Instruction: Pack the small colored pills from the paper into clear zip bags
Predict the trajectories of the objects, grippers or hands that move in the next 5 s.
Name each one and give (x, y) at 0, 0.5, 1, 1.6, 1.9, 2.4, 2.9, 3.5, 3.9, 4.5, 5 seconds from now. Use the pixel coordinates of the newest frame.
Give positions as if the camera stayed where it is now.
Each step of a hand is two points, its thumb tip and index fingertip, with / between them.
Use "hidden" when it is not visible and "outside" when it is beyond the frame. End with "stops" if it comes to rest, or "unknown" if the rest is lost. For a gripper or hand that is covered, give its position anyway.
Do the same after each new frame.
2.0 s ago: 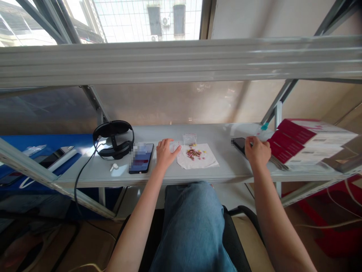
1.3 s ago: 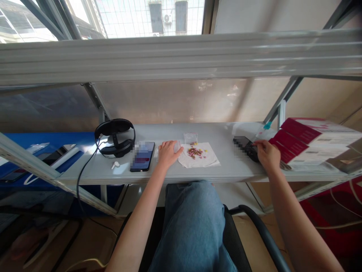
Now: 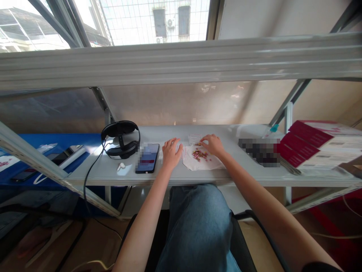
clear zip bag: (195, 141) (187, 136) (188, 139) (188, 134) (190, 138) (191, 140) (191, 143) (192, 142) (191, 143) (196, 136) (198, 137)
left hand: (181, 145)/(180, 140) (178, 127)/(178, 127) (183, 133)/(181, 132) (183, 130)/(179, 127) (190, 136)/(186, 133) (191, 139)/(188, 136) (192, 142)/(185, 143) (190, 142)/(185, 143) (191, 141)/(188, 141) (188, 137)/(188, 136) (190, 137)/(190, 136)
right hand: (200, 142)/(201, 142) (198, 135)/(194, 134) (198, 136)/(194, 134) (196, 137)/(193, 134) (192, 138)/(188, 136) (192, 140)/(189, 139) (193, 143)/(192, 143) (197, 142)/(193, 141) (192, 141)/(190, 143) (204, 135)/(198, 135) (204, 134)/(196, 135)

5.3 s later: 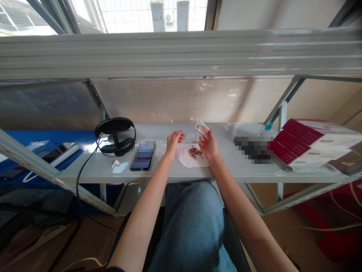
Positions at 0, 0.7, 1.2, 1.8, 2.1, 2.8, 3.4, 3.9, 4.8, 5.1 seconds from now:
clear zip bag: (202, 129) (191, 137) (191, 136) (187, 134) (185, 133) (185, 132) (182, 134) (172, 143) (174, 146) (174, 146)
left hand: (181, 132)/(183, 132) (186, 134)/(185, 134) (187, 135)/(186, 133) (181, 132)/(179, 131) (178, 132)/(176, 130) (178, 132)/(176, 130) (176, 132)/(176, 130) (176, 150)/(176, 131) (176, 156)/(179, 140) (178, 154)/(179, 137)
right hand: (211, 129)/(202, 128) (197, 133)/(196, 143) (201, 131)/(200, 140) (197, 135)/(198, 144) (192, 142)/(195, 148) (192, 144)/(193, 147) (191, 135)/(193, 133) (177, 141)/(178, 138) (182, 145)/(180, 143) (184, 141)/(183, 139)

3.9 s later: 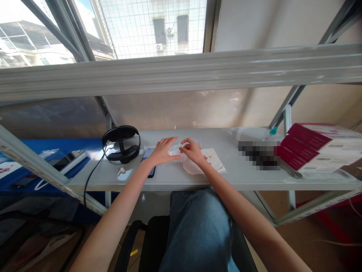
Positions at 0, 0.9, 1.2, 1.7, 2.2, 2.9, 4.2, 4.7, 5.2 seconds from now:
clear zip bag: (196, 143) (196, 143) (196, 143) (196, 142) (197, 138) (200, 135) (192, 143) (193, 149) (195, 147)
left hand: (180, 157)/(179, 138) (180, 163)/(182, 146) (181, 161)/(182, 144) (178, 160)/(179, 143) (188, 163)/(185, 148) (190, 158)/(190, 148) (188, 142)/(189, 143) (191, 148)/(192, 149) (190, 149)/(192, 150)
right hand: (181, 148)/(181, 145) (185, 151)/(183, 149) (188, 147)/(187, 146) (198, 148)/(197, 148) (203, 138)/(202, 140) (207, 138)/(208, 138) (197, 143)/(196, 144) (194, 147)/(192, 149) (200, 146)/(196, 144)

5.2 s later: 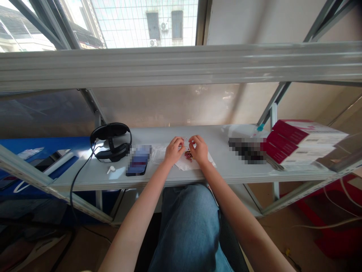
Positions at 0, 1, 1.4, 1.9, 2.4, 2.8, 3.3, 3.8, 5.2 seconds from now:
clear zip bag: (187, 144) (204, 132) (204, 132) (191, 140) (190, 140) (190, 139) (178, 137) (176, 137) (183, 139)
left hand: (182, 146)/(184, 146) (181, 142)/(184, 141) (181, 142)/(184, 141) (185, 144)/(186, 137) (184, 144)/(185, 136) (183, 143)/(183, 136) (175, 138)/(173, 133) (175, 138)/(173, 134) (178, 141)/(176, 134)
right hand: (192, 143)/(188, 141) (211, 134)/(208, 130) (209, 135)/(206, 132) (198, 135)/(193, 142) (198, 135)/(201, 143) (199, 135)/(200, 144) (190, 146)/(191, 151) (188, 148)/(190, 151) (191, 140)/(192, 137)

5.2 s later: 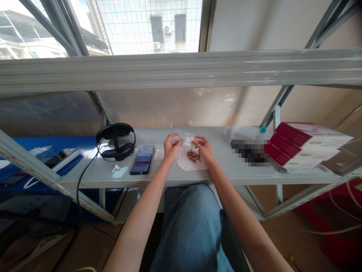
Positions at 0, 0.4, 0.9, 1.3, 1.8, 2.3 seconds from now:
clear zip bag: (186, 140) (186, 141) (186, 140) (184, 147) (175, 156) (174, 157)
left hand: (181, 141)/(179, 135) (182, 141)/(173, 131) (190, 146)/(187, 128) (188, 153)/(192, 139) (178, 168)/(178, 148) (177, 169)/(178, 149)
right hand: (193, 141)/(195, 138) (194, 142)/(198, 138) (191, 143)/(194, 139) (190, 145)/(192, 143) stops

